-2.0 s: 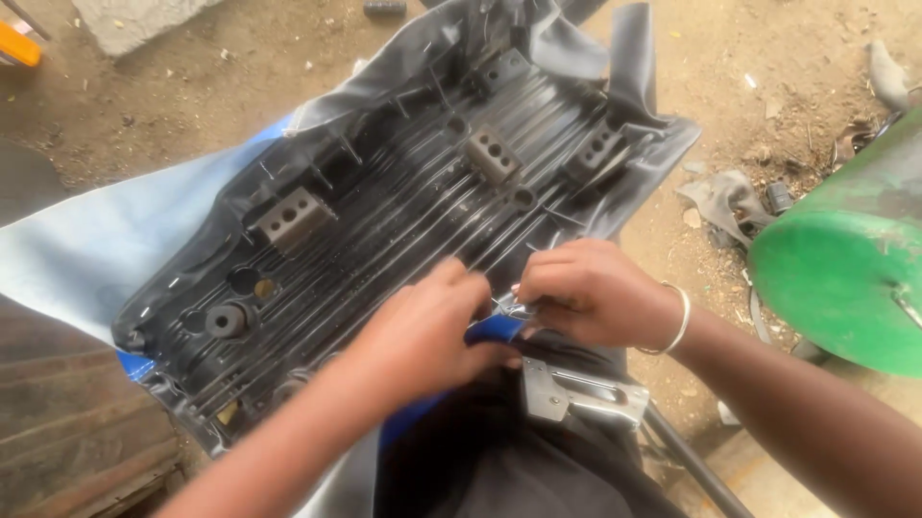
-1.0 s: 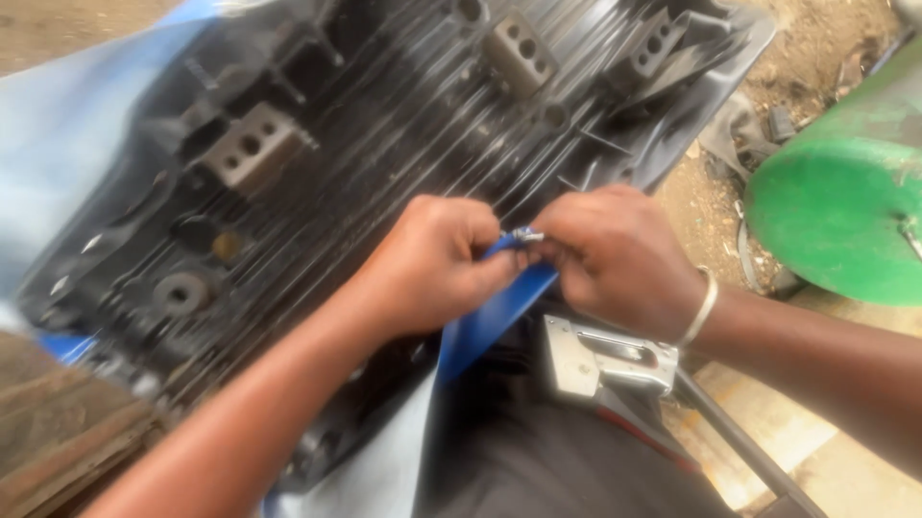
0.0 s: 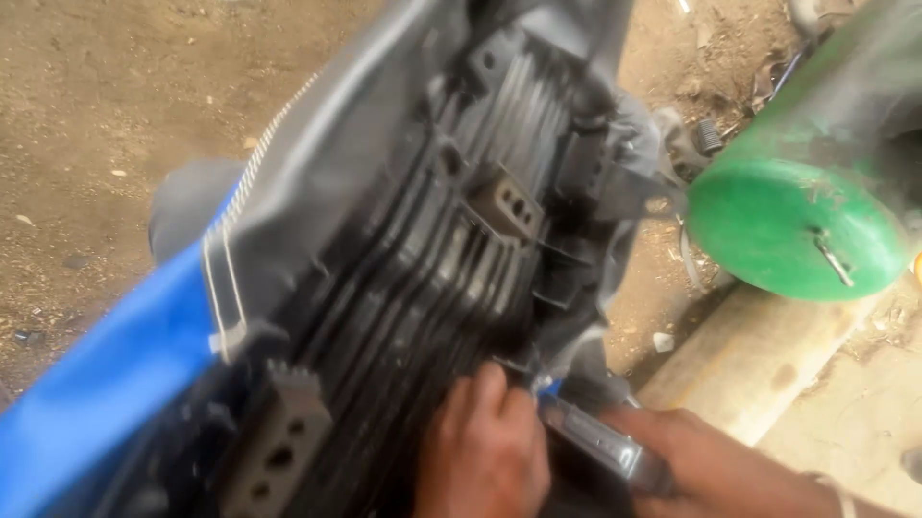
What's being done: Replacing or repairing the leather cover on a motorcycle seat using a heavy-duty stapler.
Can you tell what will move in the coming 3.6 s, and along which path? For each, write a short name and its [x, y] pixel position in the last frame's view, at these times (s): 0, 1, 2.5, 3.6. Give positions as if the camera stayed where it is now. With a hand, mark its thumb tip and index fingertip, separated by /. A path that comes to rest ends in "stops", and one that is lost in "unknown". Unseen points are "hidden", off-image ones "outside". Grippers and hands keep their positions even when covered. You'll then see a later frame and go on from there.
motorcycle seat with black and blue leather cover: [375, 309] [424, 267] [227, 500] [258, 282]
silver heavy-duty stapler: [605, 446] [545, 425] hidden [618, 444]
left hand: [529, 415]/[518, 420] [516, 430]/[504, 390] outside [396, 24]/[377, 30]
right hand: [639, 505]/[595, 412] [565, 457]/[548, 421] outside outside/[475, 4]

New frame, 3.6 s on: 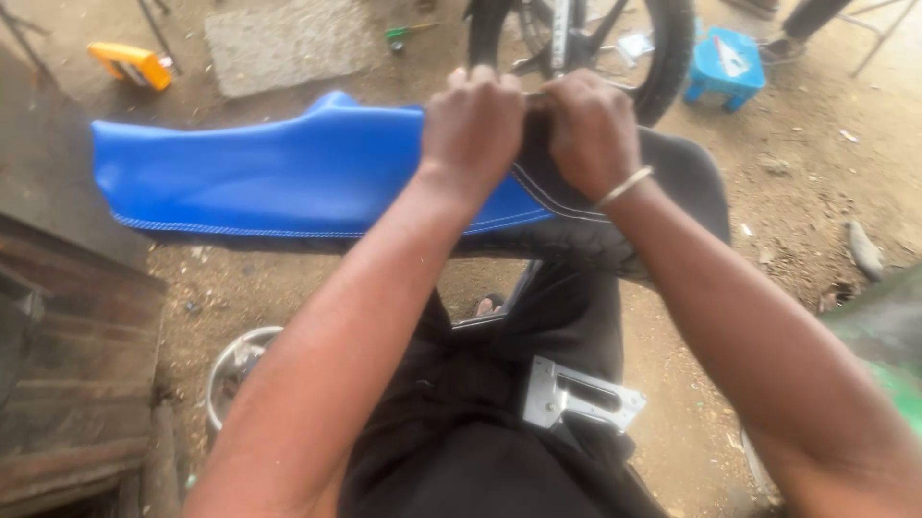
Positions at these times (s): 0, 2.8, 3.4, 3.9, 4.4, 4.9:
motorcycle seat with black and blue leather cover: [411, 187] hidden [424, 288] [427, 282] [431, 275] [436, 267]
silver heavy-duty stapler: [581, 397] [544, 414] [608, 408] [602, 414] [597, 419] [621, 479]
right hand: [557, 95]/[545, 95] [562, 440]/[553, 423] [624, 447]/[610, 416] [610, 484]/[592, 481] [604, 448]/[591, 424] outside/[626, 480]

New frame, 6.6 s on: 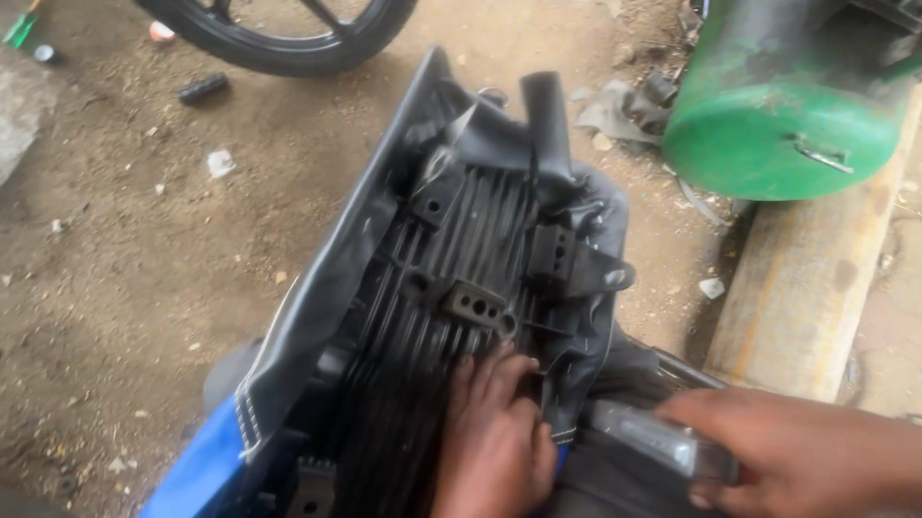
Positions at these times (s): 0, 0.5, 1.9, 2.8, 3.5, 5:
motorcycle seat with black and blue leather cover: [382, 396] [400, 373] [380, 467] [421, 433] [363, 481] [361, 386]
silver heavy-duty stapler: [655, 440] hidden [623, 414] hidden [755, 424] [619, 377]
left hand: [545, 432]/[533, 430] [535, 414]/[536, 365] [531, 405]/[507, 348] [529, 396]/[495, 330] [482, 407]/[452, 337] unknown
right hand: [699, 503]/[649, 439] [604, 447]/[611, 428] [630, 470]/[618, 413] [623, 440]/[585, 415] outside/[708, 411] [602, 203]/[628, 138]

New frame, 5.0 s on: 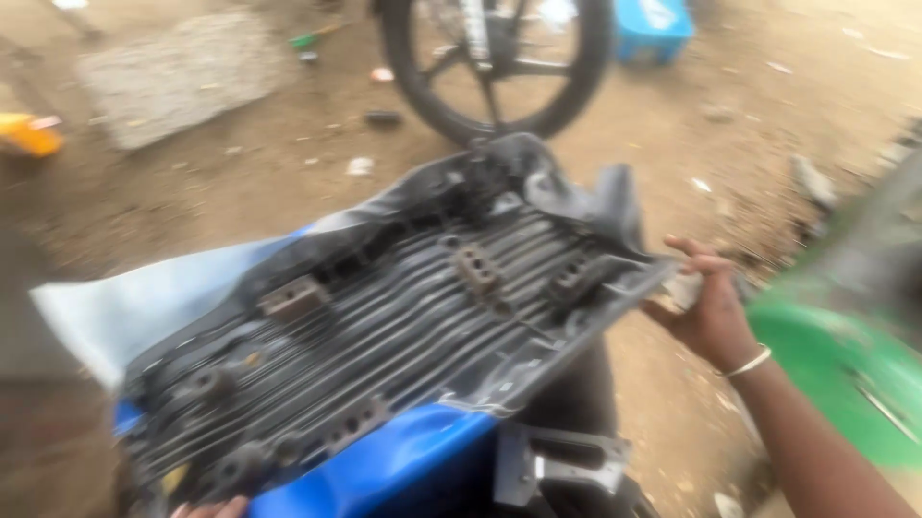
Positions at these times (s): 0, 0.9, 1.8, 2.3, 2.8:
motorcycle seat with black and blue leather cover: [382, 338] [417, 279] [399, 254] [460, 212] [498, 199]
right hand: [642, 312]/[681, 262] [681, 165]/[721, 140] [536, 221]/[563, 164] unknown

